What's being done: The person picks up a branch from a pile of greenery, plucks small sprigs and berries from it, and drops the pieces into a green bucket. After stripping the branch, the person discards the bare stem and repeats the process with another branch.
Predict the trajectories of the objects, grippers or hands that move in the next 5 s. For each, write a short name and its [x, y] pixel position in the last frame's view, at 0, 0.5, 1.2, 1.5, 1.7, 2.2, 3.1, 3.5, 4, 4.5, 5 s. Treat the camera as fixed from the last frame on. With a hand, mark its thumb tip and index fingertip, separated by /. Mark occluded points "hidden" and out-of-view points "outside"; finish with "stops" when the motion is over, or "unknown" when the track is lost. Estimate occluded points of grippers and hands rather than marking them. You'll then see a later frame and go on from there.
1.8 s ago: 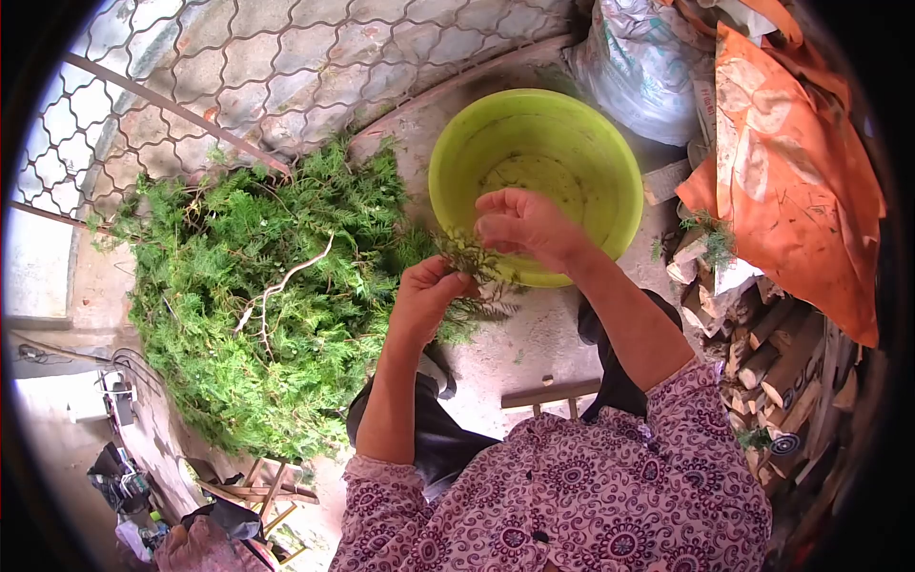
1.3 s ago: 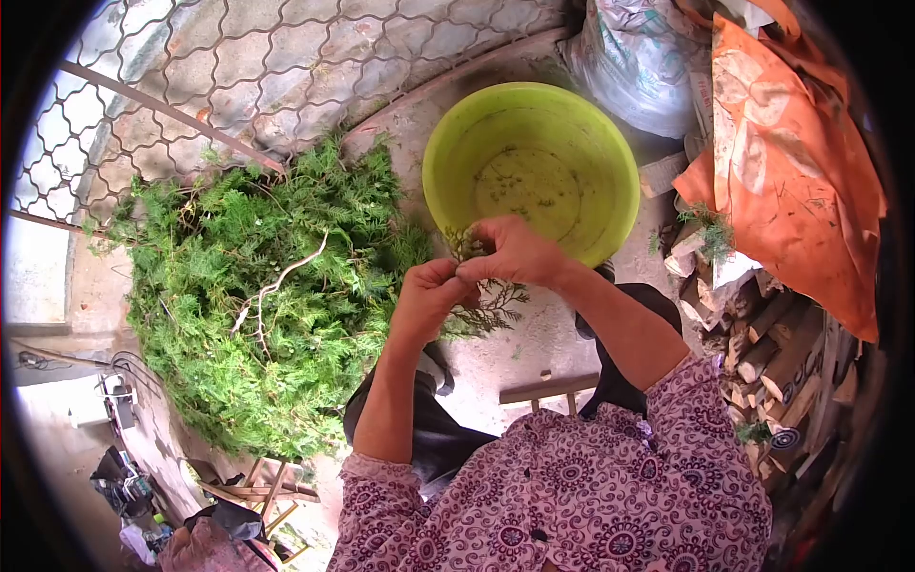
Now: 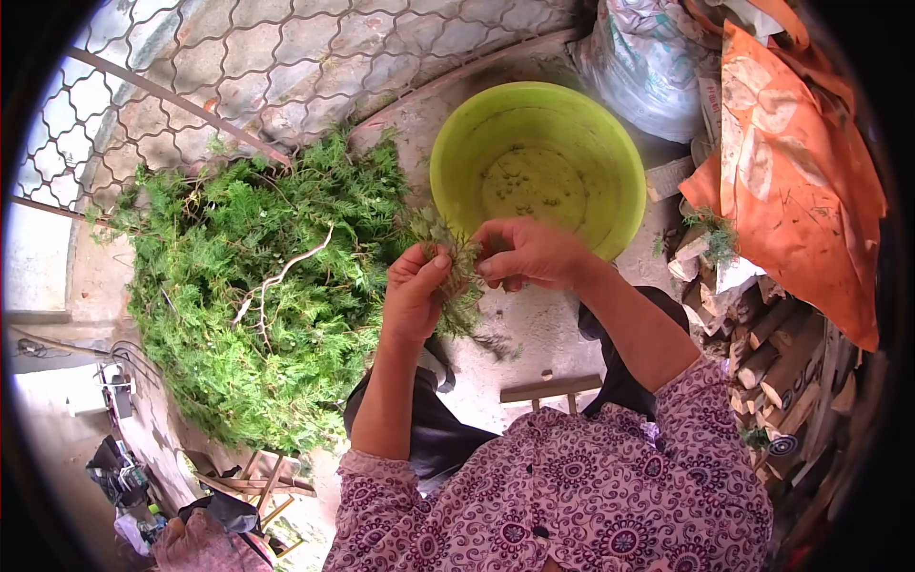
small green conifer sprig: [457, 275] [456, 274] [457, 285] [468, 287] [474, 289] [476, 288] [471, 300] [470, 300] [473, 302] [476, 308] [433, 316]
left hand: [441, 258]/[445, 253] [459, 261]/[460, 254] [460, 266]/[459, 260] [479, 273]/[476, 269] [487, 271]/[485, 269] [474, 269]/[477, 268] [473, 262]/[480, 264] [470, 269]/[476, 265] [480, 266]/[490, 273] [484, 275]/[494, 280] [422, 244]/[432, 248]
right hand: [483, 265]/[476, 257] [477, 257]/[480, 258] [504, 212]/[495, 225] [482, 255]/[482, 244] [479, 266]/[481, 246] [481, 263]/[487, 254] [472, 261]/[489, 240] [484, 263]/[488, 257] [501, 235]/[498, 234] [489, 257]/[491, 261] [534, 211]/[536, 173]

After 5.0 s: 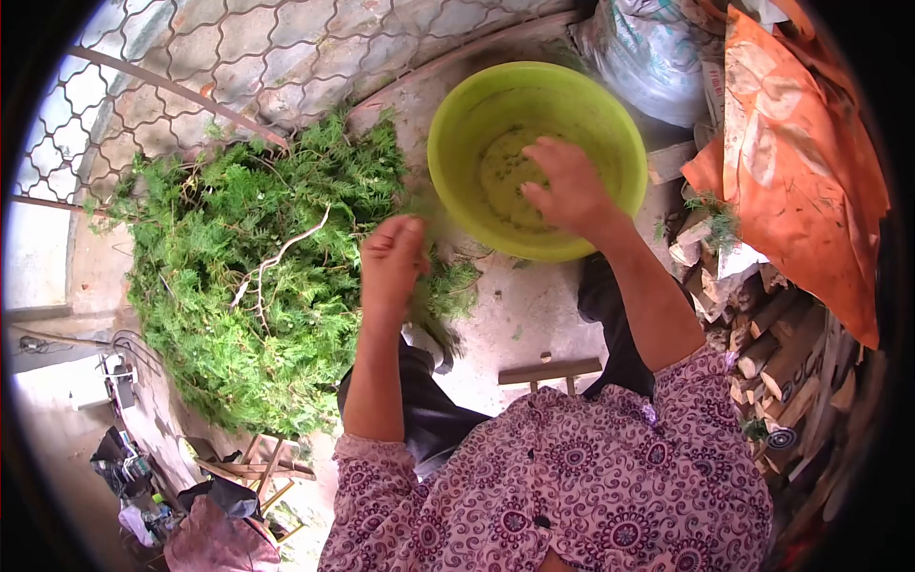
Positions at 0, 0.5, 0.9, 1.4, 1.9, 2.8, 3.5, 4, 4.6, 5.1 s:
leafy conifer branch with berries: [443, 279] [443, 279] [443, 279] [445, 254] [480, 278] [377, 321] [413, 322] [421, 344] [393, 337] [425, 312]
left hand: [415, 220]/[426, 224] [354, 423]/[343, 418] [396, 320]/[402, 289] [404, 304]/[405, 300] [362, 302]/[369, 297] [396, 287]/[395, 290] [405, 288]/[401, 274] [418, 297]/[414, 290] [388, 267]/[391, 253] [388, 248]/[393, 239]
right hand: [531, 187]/[533, 149] [567, 187]/[570, 151] [529, 204]/[530, 170] [531, 209]/[528, 169] [520, 233]/[517, 203] [425, 306]/[418, 284] [432, 291]/[437, 282] [429, 293]/[440, 294] [447, 233]/[441, 230] [430, 253]/[427, 251]

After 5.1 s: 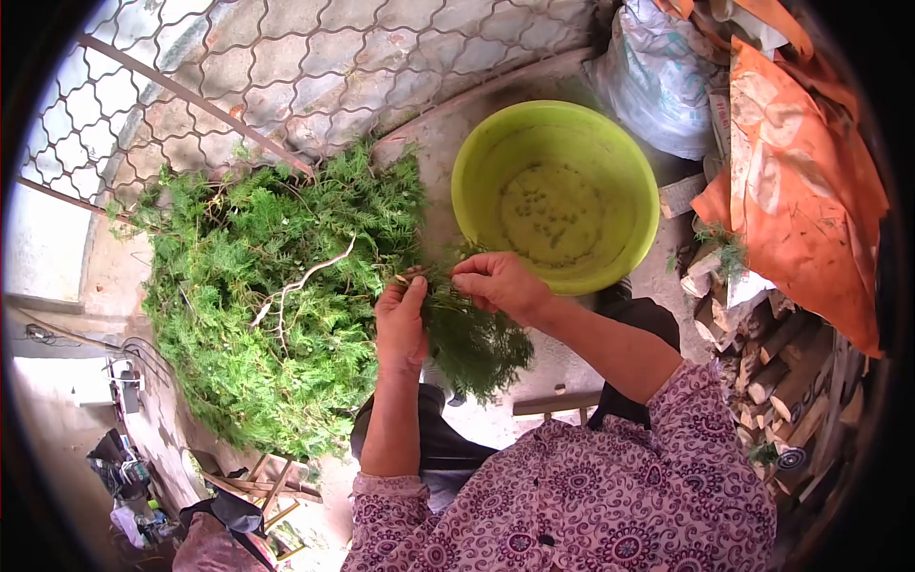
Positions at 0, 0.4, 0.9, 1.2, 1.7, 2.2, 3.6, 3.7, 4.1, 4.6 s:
leafy conifer branch with berries: [472, 332] [473, 330] [482, 321] [477, 314] [434, 300] [440, 305] [492, 312] [490, 310] [476, 300] [479, 281]
left hand: [418, 279]/[423, 270] [443, 286]/[446, 278] [427, 280]/[433, 273] [435, 280]/[441, 271] [332, 280]/[343, 276] [334, 279]/[343, 278] [500, 316]/[500, 306] [488, 306]/[490, 302] [446, 270]/[454, 268] [459, 259]/[464, 261]
right hand: [458, 285]/[454, 283] [453, 294]/[457, 288] [454, 293]/[454, 290] [450, 302]/[450, 293] [492, 233]/[493, 228] [487, 252]/[482, 227] [478, 290]/[481, 277] [477, 270]/[482, 256] [500, 262]/[500, 242] [482, 309]/[480, 287]

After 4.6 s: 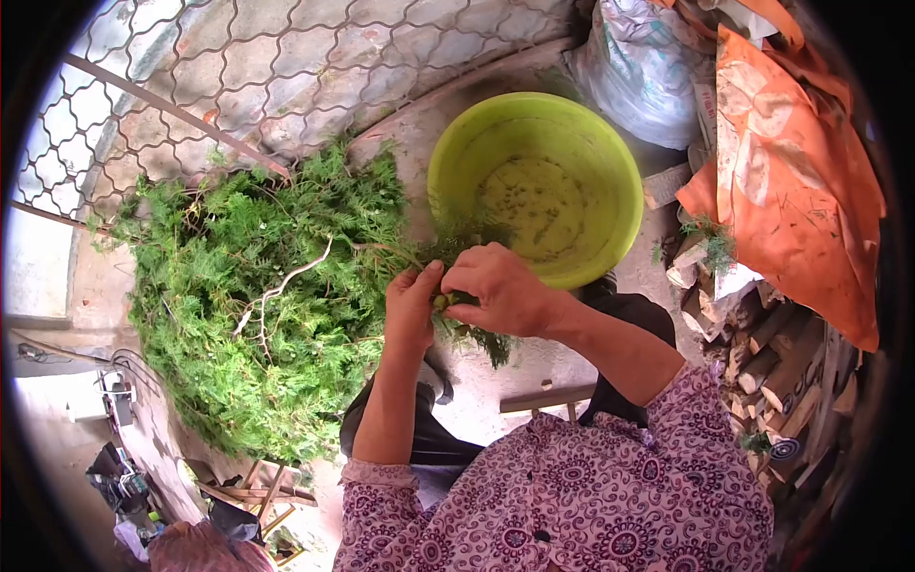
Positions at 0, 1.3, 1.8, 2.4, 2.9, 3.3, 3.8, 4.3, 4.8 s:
left hand: [433, 263]/[439, 265] [445, 246]/[441, 269] [435, 253]/[438, 267] [446, 258]/[441, 272] [427, 251]/[425, 270] [431, 251]/[436, 265] [430, 247]/[428, 269] [418, 249]/[428, 259] [432, 262]/[432, 284]
right hand: [458, 315]/[455, 293] [464, 301]/[477, 278] [488, 282]/[484, 276] [462, 316]/[462, 313] [532, 209]/[531, 195] [489, 276]/[486, 256] [478, 313]/[484, 296] [487, 246]/[486, 254] [458, 300]/[458, 296]

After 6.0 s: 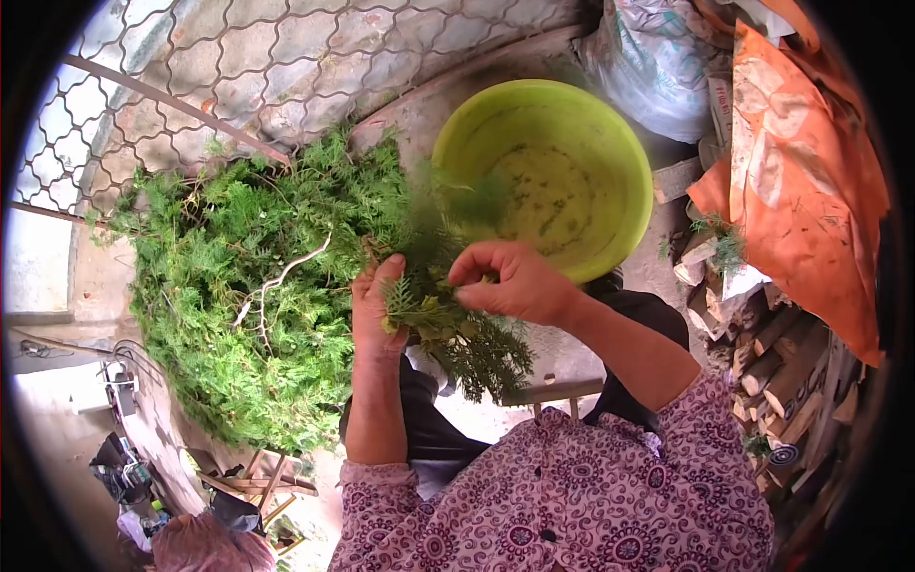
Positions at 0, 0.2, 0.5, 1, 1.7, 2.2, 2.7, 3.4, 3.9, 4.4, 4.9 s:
leafy conifer branch with berries: [450, 293] [449, 298] [444, 282] [428, 291] [440, 297] [441, 270] [447, 262] [482, 304] [493, 315] [489, 311] [484, 310]
left hand: [395, 257]/[401, 257] [409, 258]/[414, 262] [404, 253]/[412, 263] [378, 261]/[387, 263] [383, 258]/[388, 257] [400, 256]/[413, 262] [418, 257]/[439, 257] [471, 316]/[473, 296] [464, 285]/[468, 296] [476, 293]/[473, 296] [473, 290]/[463, 306]
right hand: [461, 298]/[456, 287] [452, 321]/[443, 301] [461, 326]/[463, 315] [484, 343]/[488, 346] [533, 197]/[528, 177] [461, 326]/[448, 271] [472, 300]/[463, 270] [508, 296]/[501, 287] [489, 271]/[493, 238] [476, 294]/[492, 283] [478, 323]/[500, 329]

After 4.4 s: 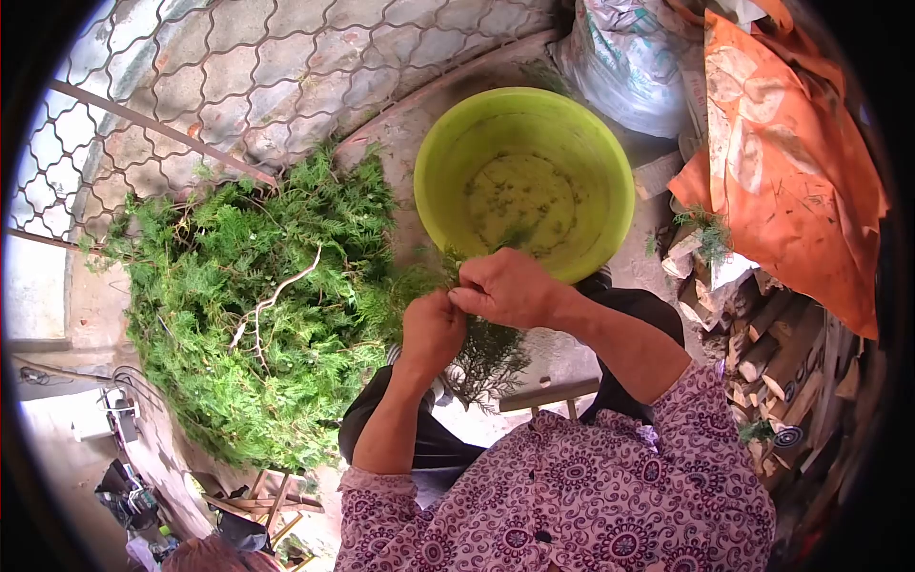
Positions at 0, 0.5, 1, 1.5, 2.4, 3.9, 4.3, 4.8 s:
leafy conifer branch with berries: [475, 317] [469, 317] [476, 303] [495, 298] [489, 294] [484, 271] [483, 273] [471, 277]
left hand: [461, 301]/[459, 305] [458, 298]/[449, 315] [430, 269]/[440, 275] [450, 276]/[458, 285] [433, 269]/[454, 278] [399, 271]/[422, 273] [448, 281]/[444, 260] [439, 276]/[439, 257]
right hand: [459, 301]/[475, 290] [462, 329]/[484, 334] [465, 272]/[468, 273] [463, 277]/[484, 276] [452, 289]/[467, 292] [470, 278]/[446, 251] [470, 276]/[466, 267] [481, 242]/[496, 220]

